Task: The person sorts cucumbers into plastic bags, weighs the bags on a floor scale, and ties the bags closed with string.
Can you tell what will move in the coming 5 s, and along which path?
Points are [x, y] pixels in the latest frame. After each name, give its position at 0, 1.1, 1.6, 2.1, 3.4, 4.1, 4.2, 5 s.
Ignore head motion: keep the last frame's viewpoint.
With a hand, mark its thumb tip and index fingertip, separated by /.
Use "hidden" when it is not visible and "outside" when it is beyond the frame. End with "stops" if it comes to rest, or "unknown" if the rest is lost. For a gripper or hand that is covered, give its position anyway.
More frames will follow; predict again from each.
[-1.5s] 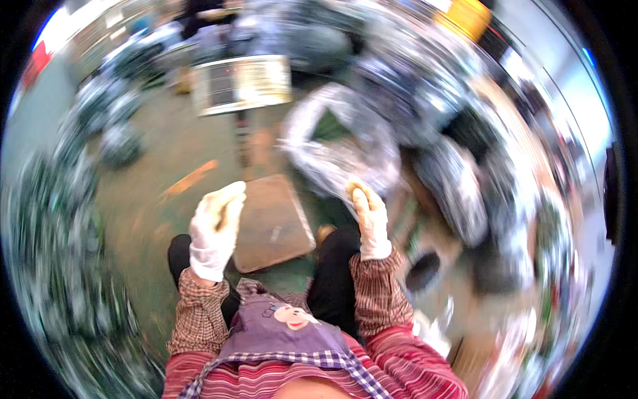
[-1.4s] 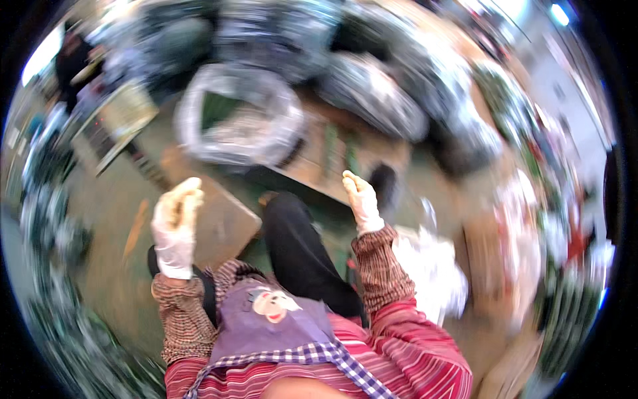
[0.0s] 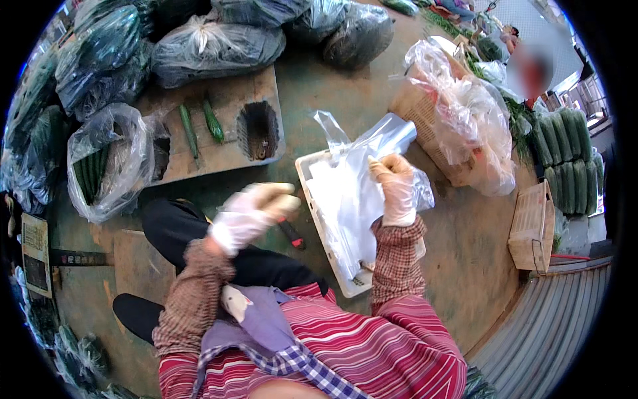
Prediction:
clear plastic bag with handles: [364, 170] [159, 268] [116, 221] [85, 278] [119, 272] [125, 265] [125, 266] [125, 259]
large clear plastic sack: [112, 162] [112, 162] [112, 162] [112, 162] [121, 163] [113, 159] [106, 162] [137, 175]
left hand: [288, 204]/[286, 194] [100, 248]/[99, 238] [119, 265]/[116, 257] [33, 287]/[32, 266] [108, 309]/[106, 304] [108, 305]/[106, 299] [109, 306]/[107, 301] [108, 314]/[106, 302]
right hand: [370, 165]/[378, 175] [207, 137]/[163, 180] [102, 262]/[111, 250] [100, 212]/[66, 146] [87, 185]/[94, 175] [113, 143]/[113, 143] [96, 157]/[98, 157] [125, 150]/[121, 146]

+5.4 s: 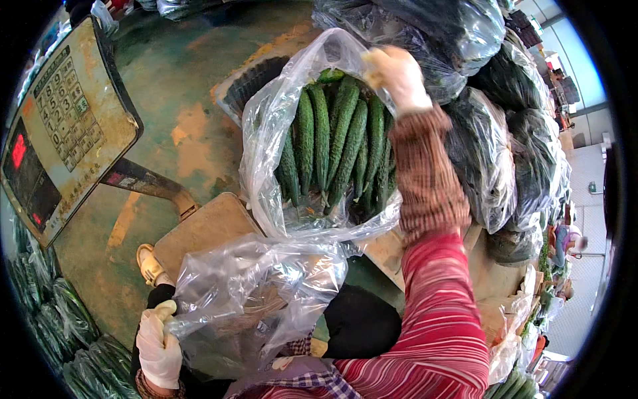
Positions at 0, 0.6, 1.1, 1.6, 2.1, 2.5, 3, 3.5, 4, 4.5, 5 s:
clear plastic bag with handles: [257, 299] [226, 301] [207, 310] [182, 332] [181, 331] [187, 298] [202, 271] [204, 281] [207, 285] [206, 285] [201, 285]
large clear plastic sack: [321, 140] [340, 144] stops
green cucumber: [342, 125] [346, 117] [206, 234] [177, 274] [170, 269] [203, 270] [207, 281] stops
slim green cucumber: [351, 148] [360, 121] [236, 294] [165, 301] [156, 287] [251, 257] [441, 209] [432, 225] stops
pair of green cucumbers: hidden hidden hidden hidden hidden hidden hidden [377, 151] [374, 163] [366, 158] [403, 196]
left hand: [165, 337]/[169, 312] [130, 319]/[123, 296] [136, 290]/[144, 293] [125, 299]/[136, 309] [123, 298]/[134, 309] [106, 295]/[116, 300] [107, 277]/[118, 283] [116, 281]/[128, 291] [122, 285]/[132, 293] [120, 288]/[131, 297] [121, 288]/[129, 292]
right hand: [357, 71]/[364, 71] [339, 136]/[375, 121] [224, 338]/[169, 236] [192, 336]/[154, 276] [186, 342]/[151, 275] [226, 278]/[194, 264] [411, 207]/[415, 196] [370, 164]/[402, 153] [362, 179]/[371, 169] [351, 167]/[370, 162] [392, 261]/[375, 177]

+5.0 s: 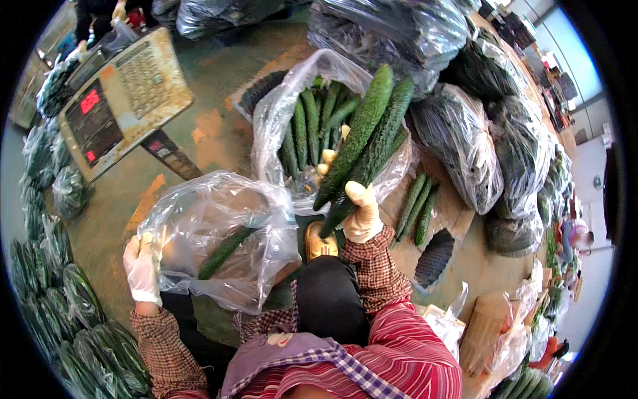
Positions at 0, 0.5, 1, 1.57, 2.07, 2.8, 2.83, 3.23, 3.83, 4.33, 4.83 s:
clear plastic bag with handles: [219, 237] [203, 246] [216, 225] [216, 232] [218, 232] [209, 241] [211, 237] [216, 238] [221, 234] stops
pair of green cucumbers: [366, 145] [230, 189] [237, 235] stops
pair of green cucumbers: [388, 147] [388, 147] [388, 147] [379, 162] [404, 162] [214, 226] stops
curved green cucumber: [341, 113] [341, 113] [341, 113] [341, 113] [341, 113] [341, 113] [341, 113] [354, 119] [369, 122] [429, 197] [427, 198]
pair of green cucumbers: hidden hidden hidden hidden hidden hidden hidden hidden [351, 132] [351, 132] [354, 118]
left hand: [149, 234]/[155, 239] [139, 234]/[145, 246] [131, 234]/[141, 241] [130, 243]/[139, 247] [156, 240]/[157, 232] [130, 257]/[135, 259] [134, 257]/[138, 257] [142, 256]/[144, 253] [147, 249]/[149, 246] [148, 251]/[150, 251] [148, 255]/[146, 251]
right hand: [360, 183]/[350, 139] [230, 250]/[205, 216] [320, 152]/[323, 143] [380, 144]/[407, 155] [459, 164]/[445, 114] [266, 170]/[261, 165] [286, 146]/[283, 142] [352, 144]/[367, 122] [375, 141]/[372, 143] [414, 216]/[427, 213] [341, 141]/[366, 118]

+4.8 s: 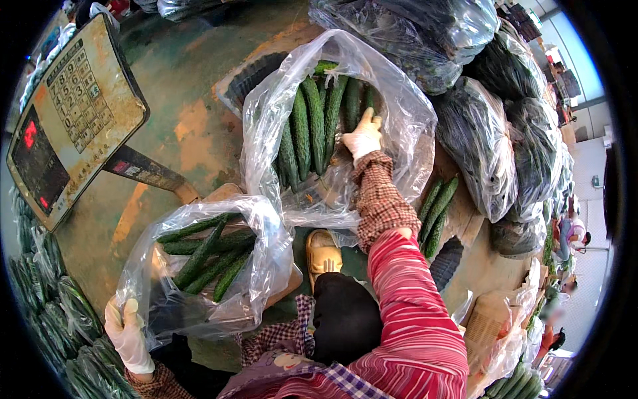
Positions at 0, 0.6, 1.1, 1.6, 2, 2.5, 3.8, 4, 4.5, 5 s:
clear plastic bag with handles: [207, 267] [200, 279] [179, 310] [188, 290] [193, 283] [190, 302] [197, 283] [196, 279] [197, 278] [178, 306]
pair of green cucumbers: [360, 110] [372, 156] [164, 261] hidden hidden hidden hidden hidden hidden hidden
long green cucumber: [332, 115] [332, 115] [332, 115] [332, 115] [318, 111] [334, 151] [213, 277] stops
green cucumber: hidden hidden hidden hidden [329, 105] [366, 204] [446, 196] [442, 207] stops
pair of green cucumbers: hidden hidden hidden hidden hidden hidden [330, 123] [330, 123] [357, 154] [233, 190]
left hand: [130, 300]/[128, 294] [122, 310]/[129, 312] [100, 333]/[92, 285] [122, 330]/[104, 284] [127, 323]/[111, 279] [124, 327]/[109, 282] [112, 328]/[95, 274] [122, 326]/[100, 275] [119, 329]/[98, 280] [107, 327]/[93, 278]
right hand: [345, 136]/[374, 109] [378, 183]/[356, 151] [214, 281]/[192, 254] [295, 149]/[336, 115] [325, 145]/[359, 111] [381, 265]/[309, 177] [426, 219]/[449, 209] [367, 156]/[388, 132] [369, 172]/[352, 155] [219, 321]/[166, 208]

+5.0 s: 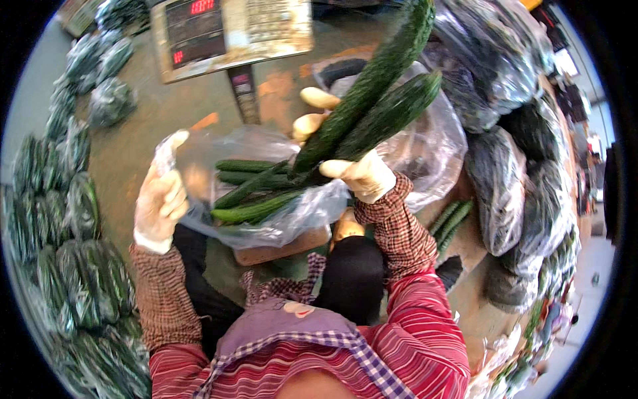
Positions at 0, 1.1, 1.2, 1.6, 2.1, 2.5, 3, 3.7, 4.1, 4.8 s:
clear plastic bag with handles: [254, 188] [251, 194] [253, 195] [264, 191] [236, 197] [264, 191] [267, 191] [268, 191] [256, 193] [263, 190]
large clear plastic sack: [409, 145] [409, 145] [409, 145] [409, 145] [409, 145] [409, 145] [409, 145] [406, 129] [389, 141] [388, 148]
three green cucumbers: hidden [385, 131] [397, 142] [397, 95] [249, 200] [258, 205] [263, 181] stops
pair of dark green cucumbers: hidden hidden hidden hidden hidden hidden hidden hidden [402, 123] [368, 122]
left hand: [173, 178]/[179, 140] [169, 187]/[164, 146] [165, 183]/[163, 147] [171, 179]/[176, 137] [144, 196]/[163, 165] [92, 200]/[117, 163] [163, 190]/[171, 159] [164, 200]/[170, 165] [161, 198]/[167, 169] [177, 189]/[186, 168]
right hand: [328, 171]/[312, 101] [386, 154]/[377, 155] [397, 175]/[384, 169] [374, 196]/[371, 146] [303, 202]/[285, 163] [404, 140]/[396, 124] [348, 135]/[351, 142] [381, 103]/[382, 100] [368, 129]/[370, 130] [385, 126]/[382, 133]

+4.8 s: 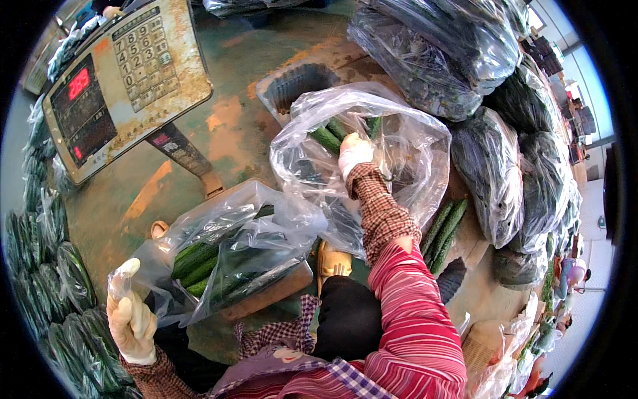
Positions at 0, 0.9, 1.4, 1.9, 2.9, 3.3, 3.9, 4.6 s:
clear plastic bag with handles: [221, 254] [204, 259] [204, 259] [204, 259] [201, 286] [215, 263] [227, 271] [227, 271]
large clear plastic sack: [361, 162] [361, 162] [369, 145] [371, 185] [371, 185] [371, 185] [372, 153] [553, 260]
pair of dark green cucumbers: [332, 137] [393, 136] [441, 194] [526, 242] [195, 275] [209, 275] hidden hidden
left hand: [123, 300]/[129, 266] [371, 206]/[364, 143] [342, 174]/[321, 133] [124, 229]/[81, 218] [86, 291]/[86, 293] [94, 291]/[95, 294] [296, 155]/[281, 138] [98, 269]/[99, 252]
right hand: [353, 137]/[352, 145] [382, 131]/[385, 125] [456, 206]/[433, 197] [447, 369]/[418, 280] [326, 215]/[340, 193] [447, 178]/[432, 163] [417, 162]/[417, 145] [583, 256]/[582, 253]

